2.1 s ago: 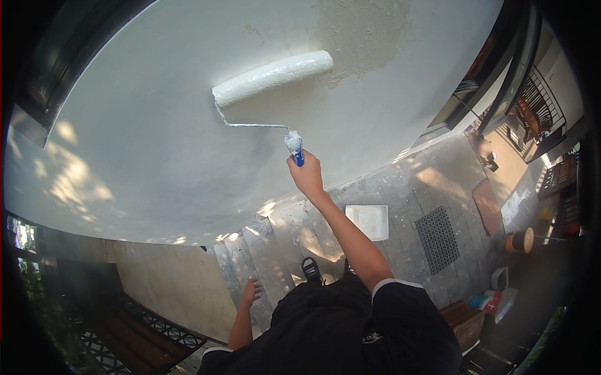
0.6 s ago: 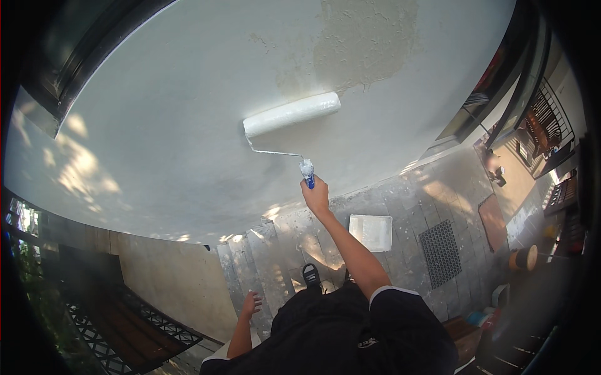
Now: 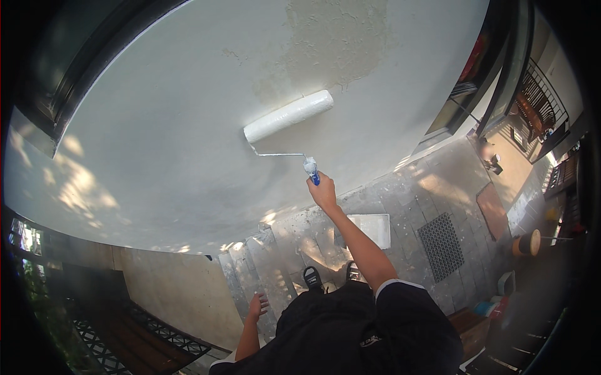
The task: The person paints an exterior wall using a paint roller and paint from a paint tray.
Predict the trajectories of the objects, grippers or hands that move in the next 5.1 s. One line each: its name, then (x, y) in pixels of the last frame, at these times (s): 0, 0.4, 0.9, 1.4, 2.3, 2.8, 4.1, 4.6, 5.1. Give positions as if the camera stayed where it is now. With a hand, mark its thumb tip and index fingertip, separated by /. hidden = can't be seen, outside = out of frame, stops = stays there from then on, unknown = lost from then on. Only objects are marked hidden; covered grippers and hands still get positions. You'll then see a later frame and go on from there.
white paint roller with blue handle: (288, 115) (283, 99) (306, 117) (303, 65) (311, 35) (327, 112) (337, 101) (330, 32) (337, 109)
left hand: (257, 293)/(264, 294) (261, 297)/(267, 298) (269, 294)/(274, 296) (277, 295)/(283, 296) (284, 297)/(289, 298) (285, 303)/(290, 304) (287, 303)/(292, 303) (287, 293)/(292, 293) (285, 299)/(290, 299)
right hand: (310, 178)/(314, 180) (305, 166)/(308, 168) (328, 178)/(331, 180) (325, 145)/(326, 147) (334, 122)/(338, 127) (346, 171)/(349, 174) (356, 163)/(359, 167) (351, 117)/(354, 123) (355, 169)/(358, 174)

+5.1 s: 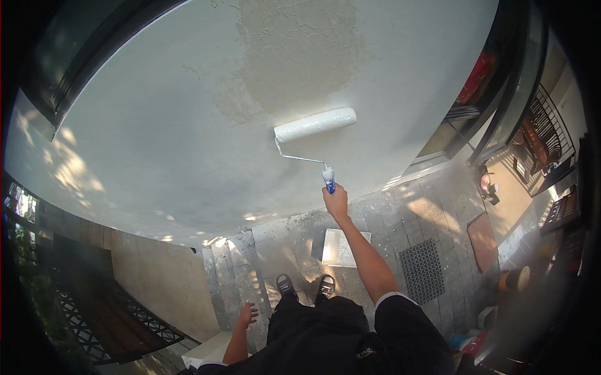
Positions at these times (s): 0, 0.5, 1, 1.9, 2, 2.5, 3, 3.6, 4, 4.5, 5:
white paint roller with blue handle: (316, 124) (315, 68) outside (353, 20) outside (357, 74) outside (361, 58) outside (362, 85) (362, 80)
left hand: (247, 301)/(254, 302) (247, 288)/(254, 290) (231, 258)/(238, 262) (238, 261)/(245, 265) (240, 262)/(247, 265) (247, 264)/(253, 268) (244, 259)/(250, 263) (249, 268)/(255, 272) (256, 271)/(261, 274) (255, 279)/(262, 284) (254, 285)/(261, 289)
right hand: (326, 187)/(329, 192) (328, 147)/(333, 154) (321, 98)/(327, 108) (357, 114)/(361, 123) (364, 97)/(368, 106) (360, 151)/(364, 159) (365, 89)/(369, 100) (368, 140)/(372, 148) (379, 90)/(385, 100) (368, 158)/(372, 165) (374, 155)/(378, 160)

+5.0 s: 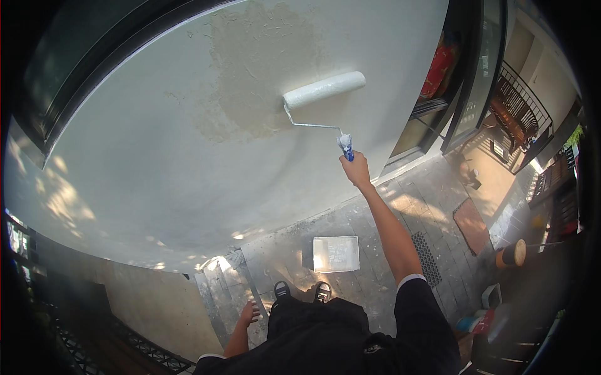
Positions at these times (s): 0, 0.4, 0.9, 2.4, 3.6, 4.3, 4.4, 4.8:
white paint roller with blue handle: (324, 89) (320, 50) (314, 111) (268, 139) (264, 142) (237, 88) (241, 108) (256, 146)
left hand: (249, 300)/(257, 303) (248, 299)/(256, 301) (248, 304)/(253, 306) (235, 297)/(242, 299) (213, 258)/(220, 265) (213, 257)/(219, 264) (213, 258)/(219, 265) (214, 262)/(220, 268)
right hand: (343, 157)/(348, 161) (331, 128)/(337, 136) (328, 174)/(333, 180) (289, 202)/(293, 205) (275, 202)/(280, 208) (260, 167)/(266, 174) (261, 182)/(267, 188) (268, 209)/(274, 215)

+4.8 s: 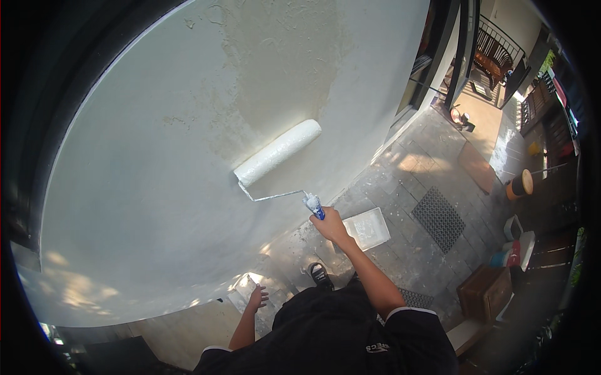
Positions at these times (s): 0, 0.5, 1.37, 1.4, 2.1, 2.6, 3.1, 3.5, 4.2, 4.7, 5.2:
white paint roller with blue handle: (277, 152) (267, 139) (280, 162) (280, 161) (281, 164) (280, 158) (283, 160) (280, 150) (283, 152) (283, 147) (292, 155)
right hand: (314, 216)/(319, 219) (305, 208)/(311, 210) (314, 219)/(319, 221) (315, 219)/(319, 221) (319, 219)/(323, 220) (318, 215)/(322, 217) (317, 217)/(322, 220) (318, 210)/(324, 213) (323, 209)/(328, 211) (322, 206)/(327, 208) (326, 209)/(331, 212)

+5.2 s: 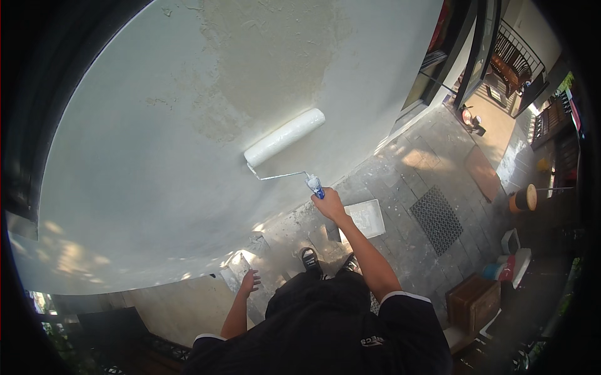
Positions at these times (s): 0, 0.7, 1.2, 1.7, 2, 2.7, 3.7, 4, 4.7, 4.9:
white paint roller with blue handle: (285, 137) (272, 114) (235, 62) (214, 102) (190, 64) (243, 134) (172, 34) (233, 100) (194, 73) (186, 71)
right hand: (314, 195)/(319, 198) (308, 180)/(315, 183) (287, 153)/(297, 159) (260, 185)/(270, 190) (254, 166)/(267, 173) (277, 212)/(283, 216) (234, 140)/(247, 150) (267, 179)/(276, 187) (250, 162)/(263, 170) (243, 160)/(255, 167)

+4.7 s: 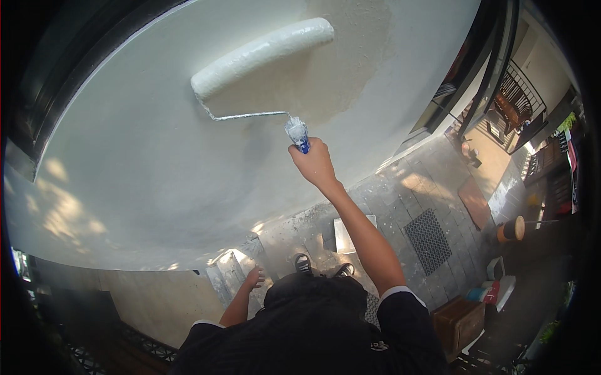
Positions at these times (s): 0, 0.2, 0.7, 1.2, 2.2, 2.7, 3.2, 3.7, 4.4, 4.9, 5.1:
white paint roller with blue handle: (261, 54) (255, 50) (290, 147) (334, 131) (375, 39) (364, 109) (380, 203) (362, 233) (343, 236) stops
left hand: (258, 265)/(263, 268) (258, 264)/(263, 267) (256, 268)/(261, 272) (256, 264)/(262, 269) (308, 279)/(311, 280) (306, 285)/(308, 286) (314, 303)/(314, 303) (324, 288)/(327, 289) (349, 278)/(353, 279) (355, 278)/(360, 279) (354, 278)/(360, 278)
right hand: (295, 147)/(304, 157) (289, 143)/(298, 153) (312, 205)/(317, 209) (343, 194)/(347, 199) (389, 111)/(393, 120) (383, 166)/(385, 171) (399, 227)/(402, 225) (383, 242)/(385, 239) (367, 241)/(368, 238) stops

